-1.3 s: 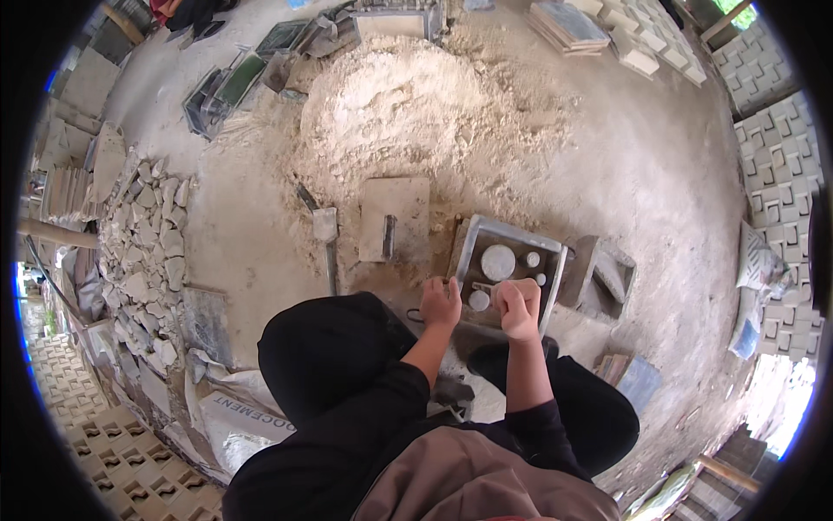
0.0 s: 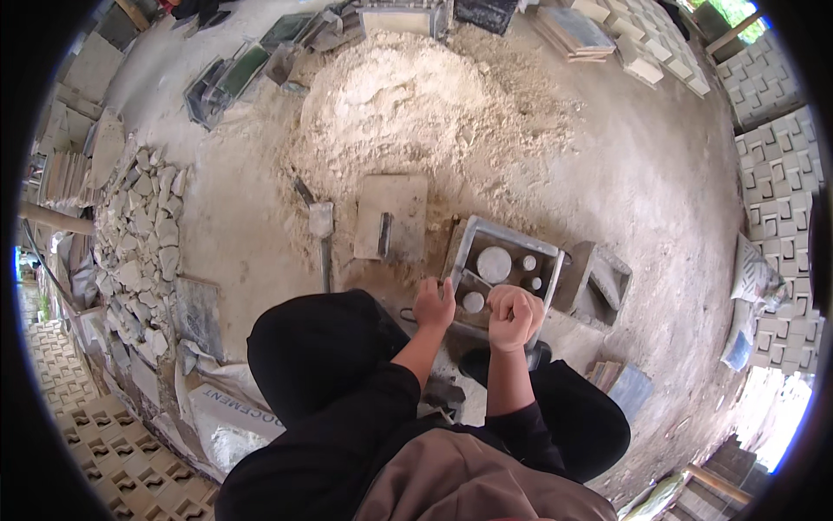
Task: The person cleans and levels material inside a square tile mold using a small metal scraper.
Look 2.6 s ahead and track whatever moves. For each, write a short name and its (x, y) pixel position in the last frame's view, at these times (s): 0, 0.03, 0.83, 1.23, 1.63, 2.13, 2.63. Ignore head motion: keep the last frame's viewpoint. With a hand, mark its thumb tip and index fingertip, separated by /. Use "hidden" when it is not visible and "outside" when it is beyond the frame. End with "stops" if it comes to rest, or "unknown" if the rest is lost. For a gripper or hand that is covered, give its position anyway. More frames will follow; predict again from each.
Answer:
right hand: (512, 288)/(502, 310) (511, 289)/(502, 309) (518, 298)/(513, 319) (507, 300)/(506, 318) (506, 288)/(502, 307) (528, 285)/(519, 309) (532, 270)/(521, 299)

